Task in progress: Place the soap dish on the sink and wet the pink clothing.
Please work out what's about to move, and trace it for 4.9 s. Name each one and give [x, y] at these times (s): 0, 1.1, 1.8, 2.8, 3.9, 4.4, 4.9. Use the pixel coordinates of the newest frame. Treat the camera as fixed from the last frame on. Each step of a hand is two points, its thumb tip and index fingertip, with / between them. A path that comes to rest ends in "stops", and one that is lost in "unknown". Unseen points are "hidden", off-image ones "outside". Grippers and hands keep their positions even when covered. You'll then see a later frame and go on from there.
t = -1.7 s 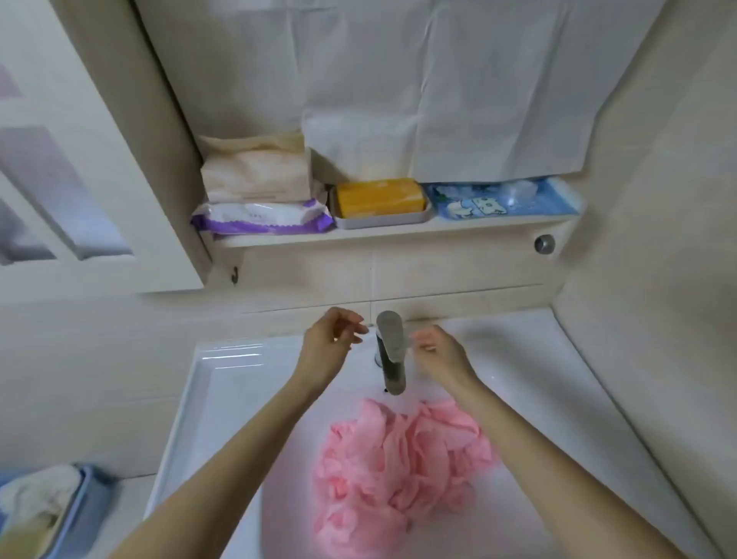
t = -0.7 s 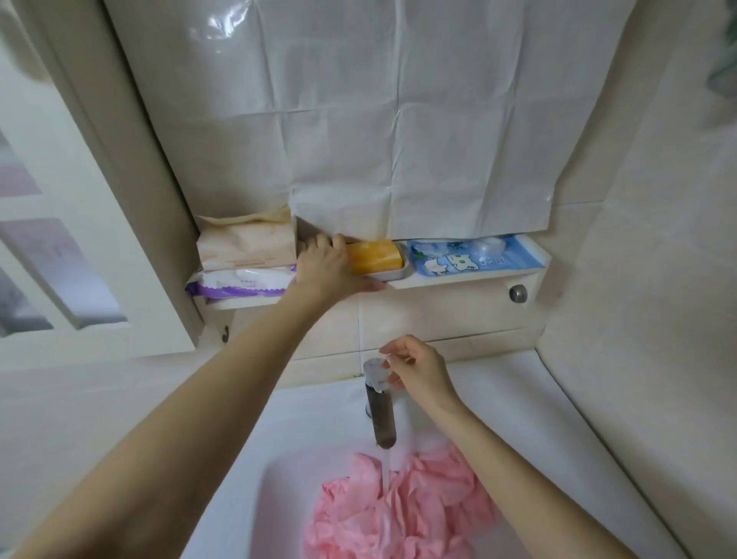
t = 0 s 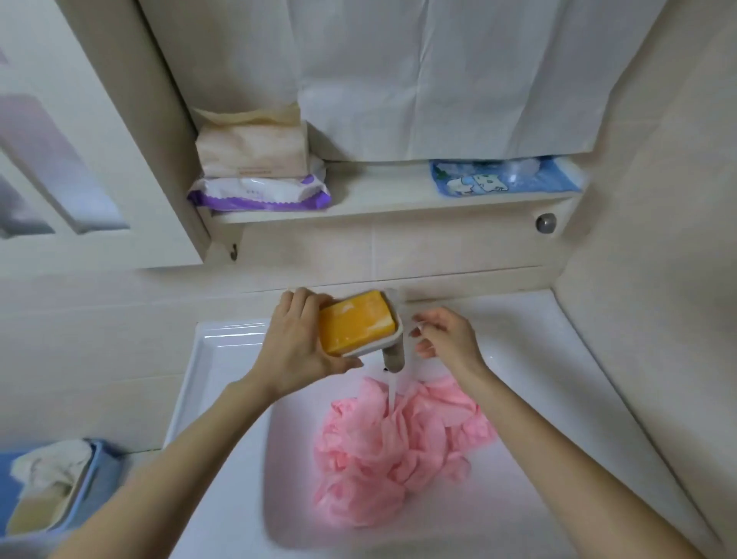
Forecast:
pink clothing: [394, 446] [391, 428] [375, 432] [390, 458] [397, 451] [382, 463] [370, 472]
gray soap dish: [360, 328] [240, 398] stops
orange soap bar: [357, 320] [239, 396] stops
chrome faucet handle: [393, 300] [393, 300] [393, 300] [393, 300] [389, 306] [390, 316] [390, 316]
left hand: [361, 366]/[328, 304] [367, 499]/[375, 422] [373, 431]/[362, 417] [386, 468]/[374, 437] [383, 471]/[374, 440] [380, 502]/[379, 481] [384, 497]/[366, 448]
right hand: [425, 329]/[416, 324] [400, 466]/[418, 399] [392, 424]/[384, 428] [397, 462]/[395, 433] [392, 357]/[388, 324] [391, 512]/[390, 432] [372, 472]/[367, 472]

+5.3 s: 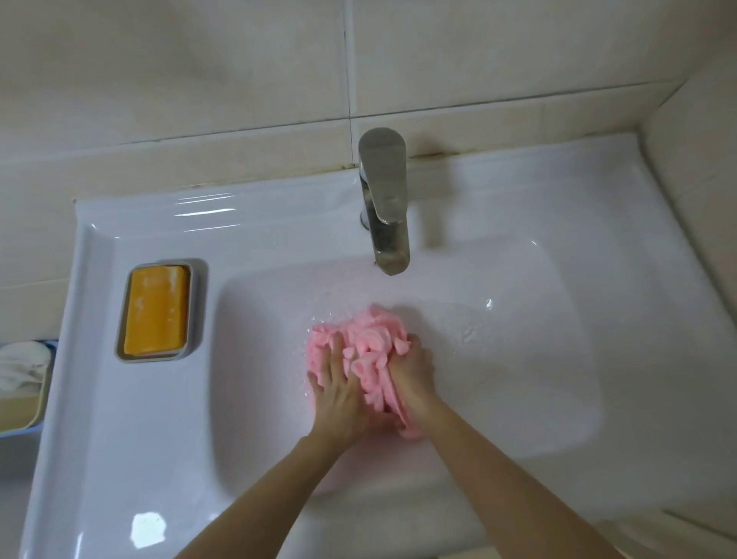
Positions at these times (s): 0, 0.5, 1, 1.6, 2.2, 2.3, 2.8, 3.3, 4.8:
pink clothing: [366, 360] [377, 353] [385, 361] [379, 365] [386, 371] [385, 369] [380, 358] [380, 386] [376, 358]
left hand: [403, 417]/[363, 341] [384, 392]/[366, 362] [358, 335]/[355, 324] [384, 345]/[360, 339] [389, 420]/[370, 356] [379, 412]/[366, 357] [371, 334]/[370, 326] [383, 398]/[365, 358] [382, 364]/[366, 359]
right hand: [385, 343]/[394, 341] [379, 351]/[393, 342] [418, 325]/[426, 305] [376, 318]/[390, 332] [367, 372]/[373, 335] [370, 375]/[376, 350] [388, 307]/[387, 322] [372, 375]/[385, 345] [378, 322]/[383, 336]

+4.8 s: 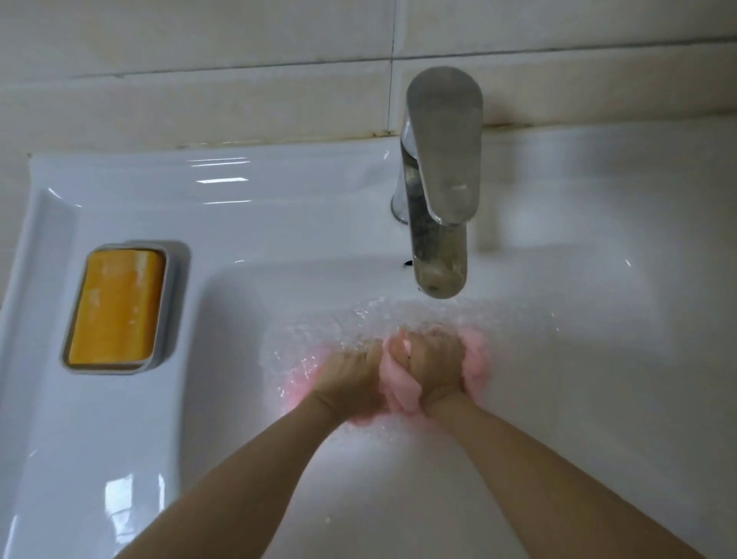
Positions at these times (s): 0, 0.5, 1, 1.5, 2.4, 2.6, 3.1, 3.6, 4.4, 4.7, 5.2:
pink clothing: [394, 378] [381, 401] [308, 440] [287, 475] [293, 477] [294, 476] [294, 471] [298, 461] [274, 460] [186, 456] [175, 456]
gray soap dish: [119, 309] [119, 309] [119, 309] [119, 309] [119, 309] [119, 309] [119, 309] [119, 309] [119, 309] [119, 309] [134, 280]
orange soap bar: [116, 307] [116, 307] [116, 307] [116, 307] [116, 307] [116, 307] [116, 307] [116, 307] [116, 307] [116, 307] [111, 272]
left hand: [400, 386]/[381, 376] [369, 411]/[360, 350] [322, 406]/[295, 340] [319, 508]/[330, 434] [338, 465]/[303, 423] [335, 464]/[302, 416] [330, 517]/[301, 399] [316, 463]/[303, 414] [294, 461]/[276, 440] [175, 475]/[166, 473] [169, 480]/[167, 481]
right hand: [400, 335]/[404, 351] [390, 456]/[384, 406] [288, 474]/[287, 472] [276, 415]/[331, 372] [323, 392]/[323, 421] [330, 390]/[329, 415] [309, 418]/[320, 407] [295, 416]/[322, 404] [279, 384]/[298, 384] [101, 310]/[171, 283] [130, 306]/[193, 264]

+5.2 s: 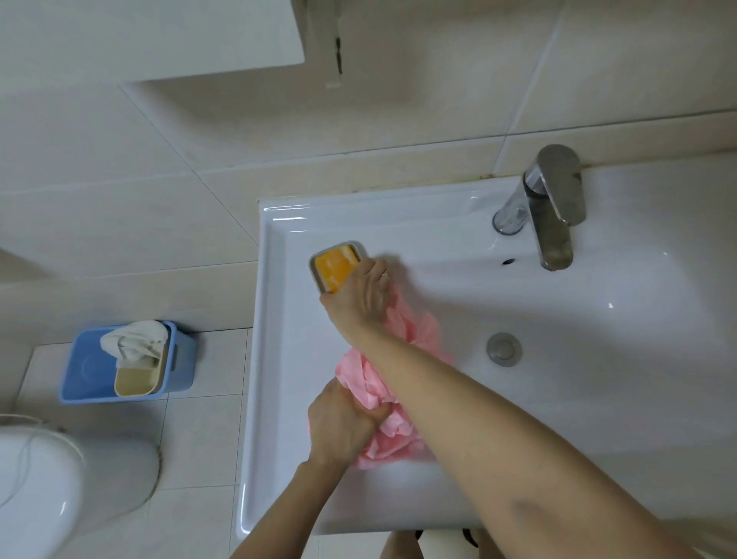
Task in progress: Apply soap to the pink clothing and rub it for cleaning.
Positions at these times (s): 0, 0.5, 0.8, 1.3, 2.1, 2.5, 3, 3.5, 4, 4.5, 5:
pink clothing: [382, 380] [392, 367] [391, 367] [384, 370] [311, 309] [337, 306] [317, 325] [314, 328] [316, 330] [307, 334] [316, 330]
gray soap dish: [343, 274] [408, 252] [428, 241] [428, 241] [428, 241] [428, 241] [428, 241] [428, 241] [426, 219] [442, 235] [442, 235]
orange soap bar: [339, 267] [405, 240] [429, 235] [429, 235] [429, 235] [429, 235] [429, 235] [421, 233] [428, 195] [342, 289] [429, 255]
left hand: [383, 393]/[378, 397] [386, 386]/[366, 383] [384, 383]/[369, 388] [382, 398]/[356, 394] [286, 298]/[271, 306] [356, 356]/[321, 328] [342, 390]/[302, 331] [338, 378]/[304, 321] [327, 368]/[314, 326] [328, 370]/[308, 338] [330, 371]/[310, 339]
right hand: [328, 294]/[364, 266] [394, 252]/[427, 220] [452, 221]/[471, 216] [477, 311]/[481, 290] [391, 344]/[385, 281] [356, 341]/[334, 326] [401, 297]/[396, 269] [418, 255]/[421, 216] [425, 207]/[426, 182] [345, 301]/[342, 273] [422, 253]/[422, 235]

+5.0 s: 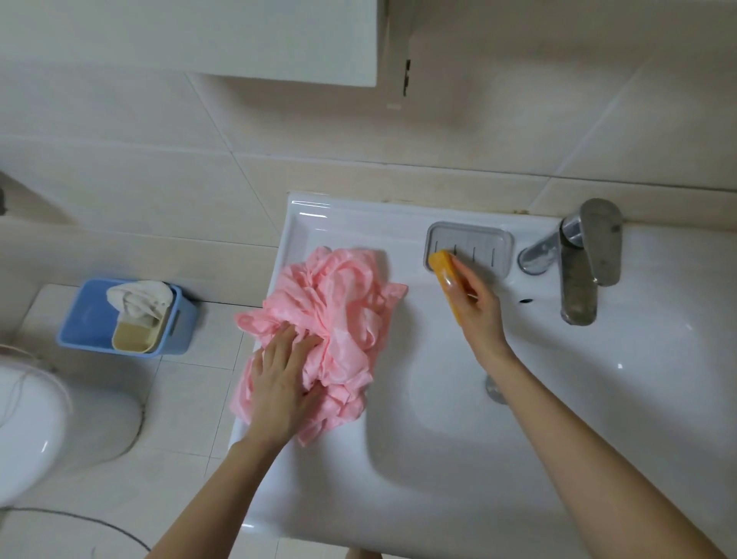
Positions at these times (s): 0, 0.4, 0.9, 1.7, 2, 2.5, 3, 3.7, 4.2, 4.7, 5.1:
pink clothing: [322, 334] [318, 334] [317, 334] [316, 338] [321, 324] [315, 329] [301, 323] [323, 322] [321, 317] [315, 312] [314, 302]
orange soap bar: [451, 286] [307, 331] [307, 350] [308, 272] [280, 358] [345, 286] [338, 390] [298, 283] [290, 272] [336, 251] [271, 340]
left hand: [328, 378]/[315, 341] [328, 392]/[318, 356] [328, 395]/[309, 353] [328, 394]/[309, 362] [330, 398]/[314, 370] [350, 455]/[327, 368] [290, 303]/[306, 297] [317, 360]/[296, 347] [311, 339]/[285, 340] [306, 289]/[295, 296] [309, 347]/[315, 354]
right hand: [442, 278]/[445, 260] [305, 348]/[290, 318] [315, 364]/[295, 334] [309, 285]/[294, 256] [297, 373]/[271, 347] [356, 288]/[363, 258] [343, 346]/[331, 342] [317, 298]/[307, 266] [304, 289]/[297, 257] [353, 259]/[339, 263] [304, 358]/[299, 321]

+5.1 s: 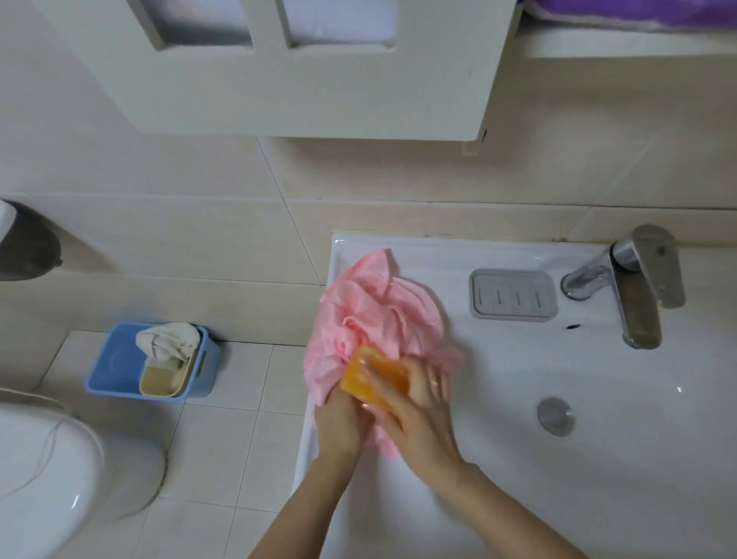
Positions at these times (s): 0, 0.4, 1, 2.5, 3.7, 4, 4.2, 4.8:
pink clothing: [371, 337] [366, 356] [370, 360] [392, 349] [354, 376] [347, 374] [356, 366] [364, 339]
orange soap bar: [375, 377] [394, 295] [373, 260] [364, 416] [498, 373] [510, 336] [498, 354] [495, 351]
left hand: [369, 383]/[376, 390] [362, 387]/[343, 400] [361, 430]/[335, 419] [391, 452]/[356, 433] [318, 357]/[321, 346] [408, 434]/[360, 407] [382, 395]/[368, 371] [352, 379]/[337, 386]
right hand: [371, 394]/[365, 356] [388, 309]/[378, 279] [373, 273]/[362, 248] [360, 433]/[345, 400] [510, 353]/[490, 352] [522, 319]/[506, 320] [513, 340]/[492, 333] [506, 341]/[485, 330]

